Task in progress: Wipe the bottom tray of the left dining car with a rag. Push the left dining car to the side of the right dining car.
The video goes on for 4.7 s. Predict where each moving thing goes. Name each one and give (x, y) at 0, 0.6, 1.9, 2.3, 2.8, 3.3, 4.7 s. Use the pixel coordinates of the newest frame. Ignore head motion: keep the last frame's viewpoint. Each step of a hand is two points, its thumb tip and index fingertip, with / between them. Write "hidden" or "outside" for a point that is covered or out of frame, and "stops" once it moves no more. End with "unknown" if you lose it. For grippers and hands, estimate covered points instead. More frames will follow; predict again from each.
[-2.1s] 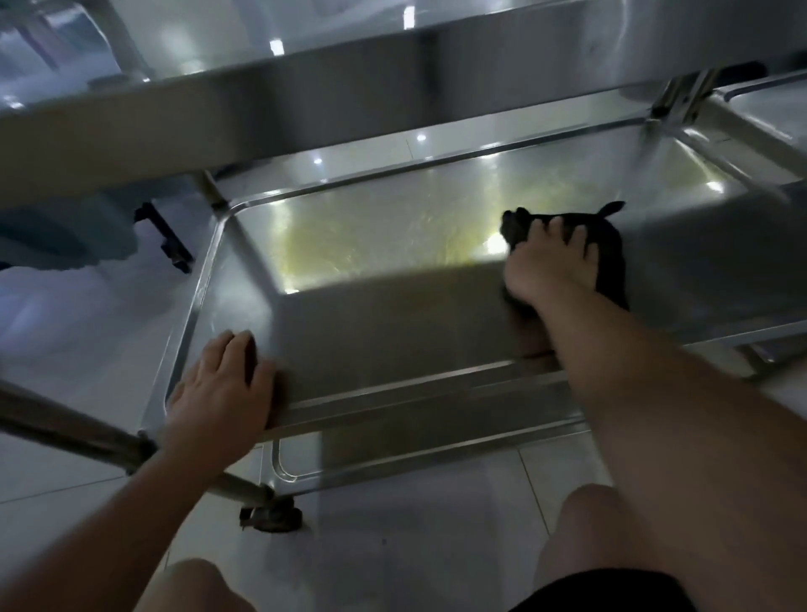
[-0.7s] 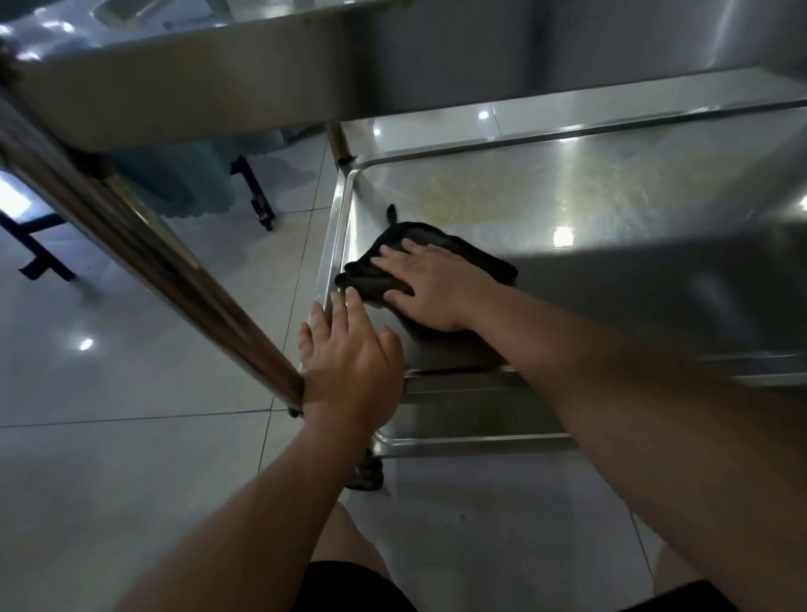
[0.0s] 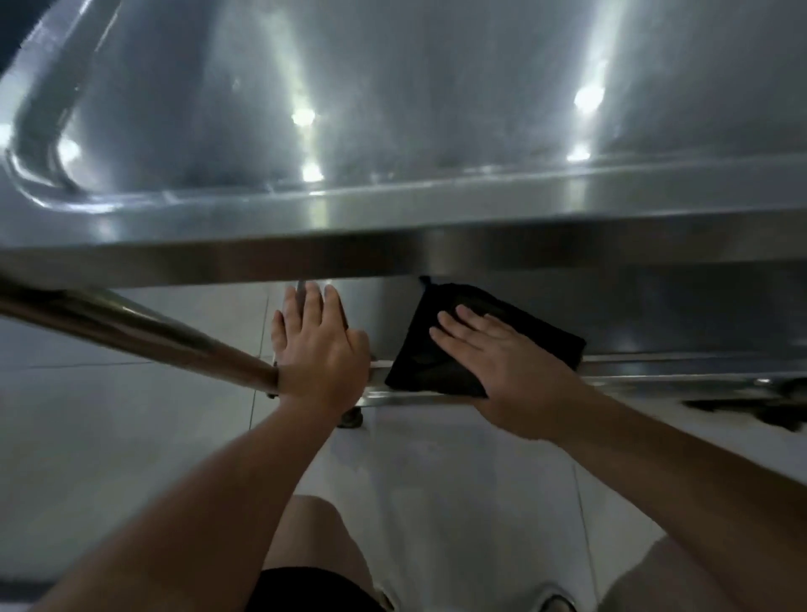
black rag: (473, 338) outside hidden outside outside outside outside
left hand: (348, 330)/(327, 291) outside/(310, 573) unknown
right hand: (465, 386)/(434, 322) outside unknown

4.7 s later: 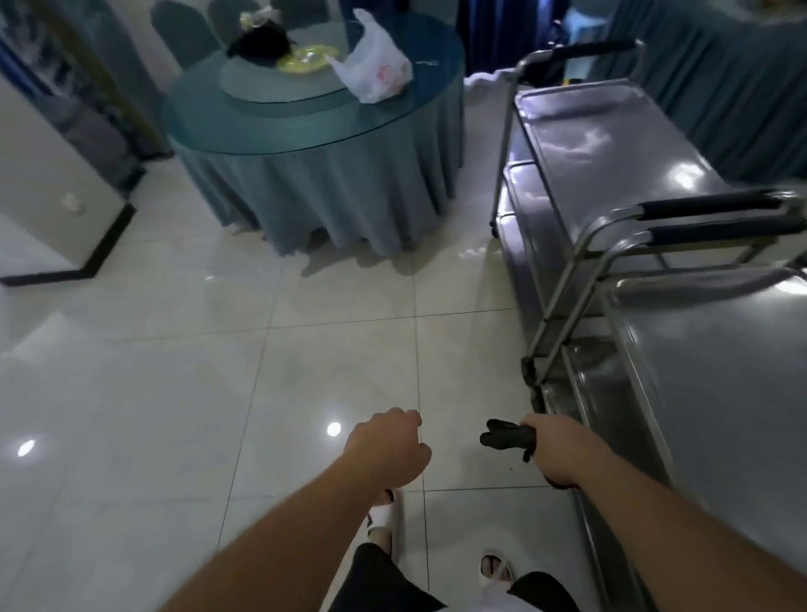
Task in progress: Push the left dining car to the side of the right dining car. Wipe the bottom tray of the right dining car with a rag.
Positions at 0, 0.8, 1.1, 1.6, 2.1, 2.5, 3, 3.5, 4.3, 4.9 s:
black rag: (512, 437) (578, 417) (581, 397) (549, 355) (590, 362) (587, 356) (625, 383) (668, 382) (668, 357) (595, 361)
left hand: (423, 441)/(417, 418) (489, 336)/(489, 331) (506, 321)/(508, 319) (530, 318)/(535, 319) (561, 340)/(555, 339) (585, 324)/(580, 324) stops
right hand: (548, 451)/(523, 442) (584, 431)/(575, 430) (591, 415)/(582, 401) (550, 373)/(558, 356) (585, 378)/(605, 366) (561, 344)/(576, 336) (615, 364)/(635, 363) (653, 365)/(680, 366) (652, 337)/(675, 335) (578, 346)/(596, 339)

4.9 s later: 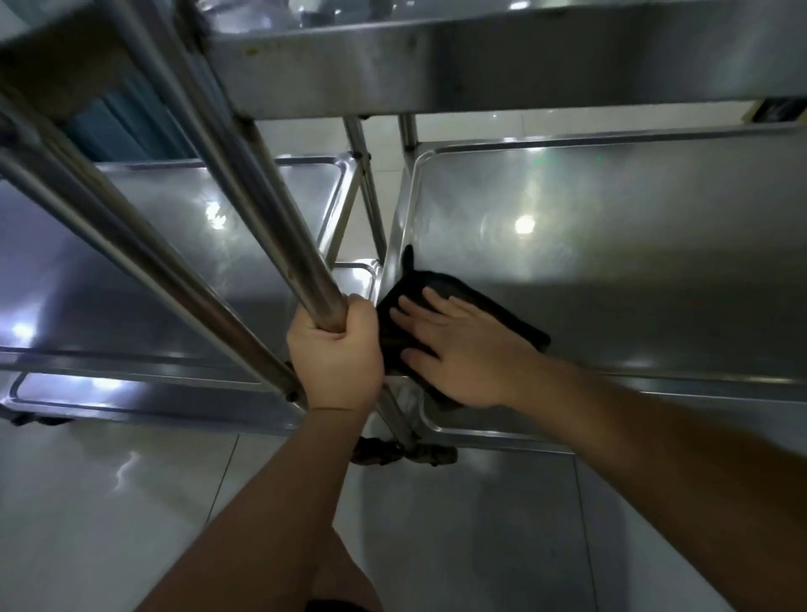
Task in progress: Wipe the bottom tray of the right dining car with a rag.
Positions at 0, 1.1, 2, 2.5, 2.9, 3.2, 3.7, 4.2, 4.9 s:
black rag: (448, 322) (747, 365) outside outside outside outside outside outside outside
left hand: (352, 299)/(344, 329) (641, 423)/(640, 375) outside outside outside outside outside outside outside
right hand: (402, 344)/(391, 302) (694, 393)/(665, 337) outside outside outside outside outside outside outside

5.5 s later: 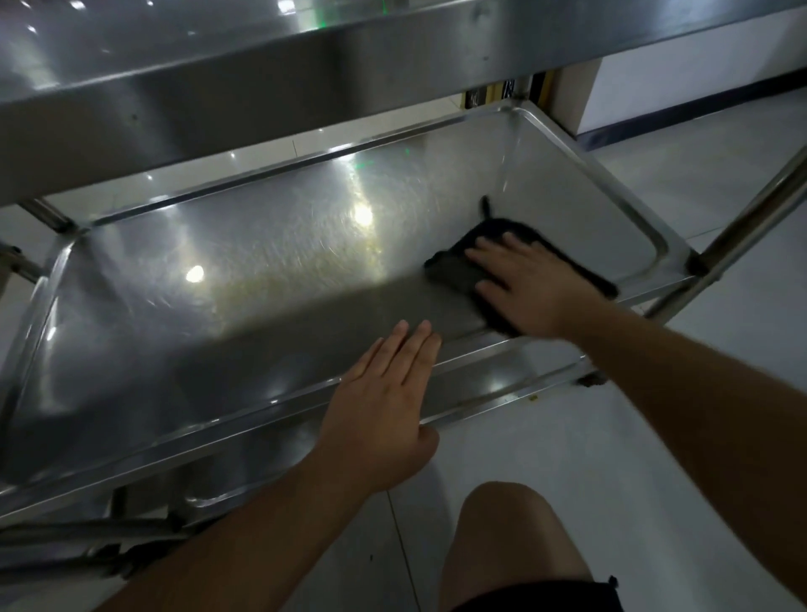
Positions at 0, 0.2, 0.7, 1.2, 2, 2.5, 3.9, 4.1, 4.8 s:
black rag: (511, 268) (618, 231) (393, 265) (455, 229) (334, 252) (321, 297) (220, 413) (221, 437) (296, 464)
left hand: (431, 419)/(436, 326) (433, 417)/(434, 324) (434, 421)/(431, 326) (239, 466)/(208, 383) (121, 424)/(111, 375) (124, 425)/(103, 373) (119, 428)/(115, 399) (122, 424)/(118, 402) (181, 575)/(173, 510)
right hand: (481, 279)/(472, 247) (581, 229)/(589, 202) (371, 287)/(354, 259) (412, 226)/(439, 209) (298, 251)/(315, 223) (277, 300)/(296, 262) (194, 463)/(198, 400) (231, 461)/(202, 426) (289, 462)/(302, 463)

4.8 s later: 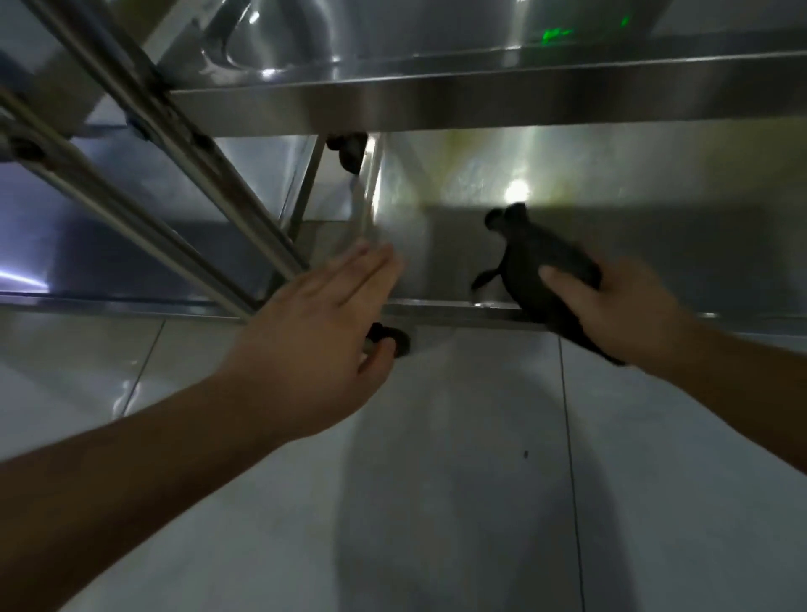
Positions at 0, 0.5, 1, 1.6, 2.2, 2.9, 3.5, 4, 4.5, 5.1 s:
black rag: (545, 275) (408, 194) (408, 281) (382, 247) (396, 212) (382, 195) (417, 283) (562, 292) (706, 296) outside
left hand: (392, 332)/(396, 249) (334, 366)/(331, 323) (334, 249)/(334, 247) (334, 264)/(322, 273) (332, 271)/(324, 279) (333, 269)/(325, 277) (330, 264)/(328, 280) (373, 387)/(363, 383) (558, 367)/(566, 338) (682, 354)/(703, 281)
right hand: (542, 265)/(549, 279) (408, 203)/(414, 193) (392, 302)/(381, 276) (361, 264)/(355, 236) (366, 221)/(372, 199) (347, 206)/(343, 189) (398, 319)/(385, 288) (538, 324)/(516, 288) (676, 330)/(647, 291) outside

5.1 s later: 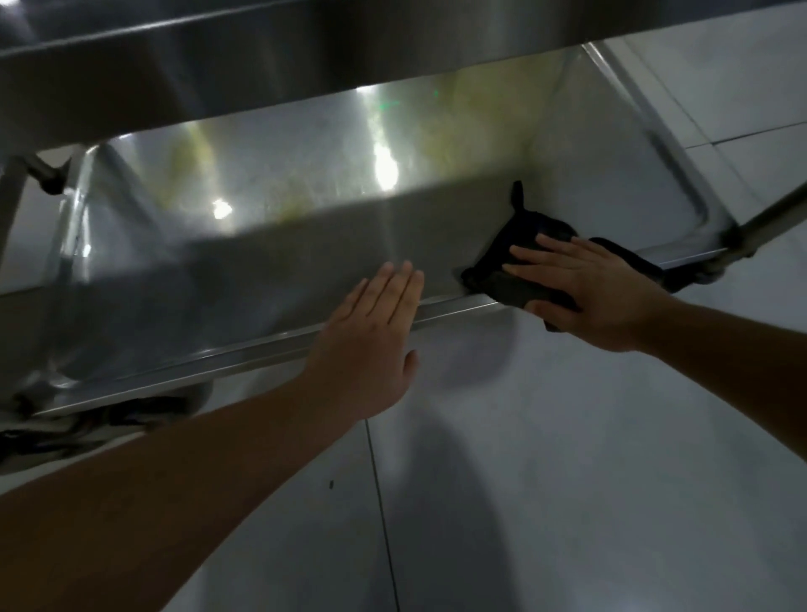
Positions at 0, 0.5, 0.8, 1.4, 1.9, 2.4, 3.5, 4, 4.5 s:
black rag: (549, 265) (661, 243) (673, 221) (642, 191) (482, 184) (510, 173) (293, 217) (264, 226) (139, 257)
left hand: (413, 349)/(411, 272) (485, 344)/(492, 264) (485, 351)/(491, 267) (492, 353)/(492, 270) (488, 357)/(488, 272) (493, 360)/(493, 271) (202, 349)/(193, 299) (119, 390)/(108, 338) (136, 399)/(105, 342)
right hand: (531, 299)/(509, 258) (639, 264)/(634, 223) (636, 216)/(652, 182) (606, 191)/(606, 152) (453, 191)/(444, 158) (473, 174)/(484, 138) (256, 224)/(266, 186) (217, 231)/(252, 195) (104, 280)/(101, 238)

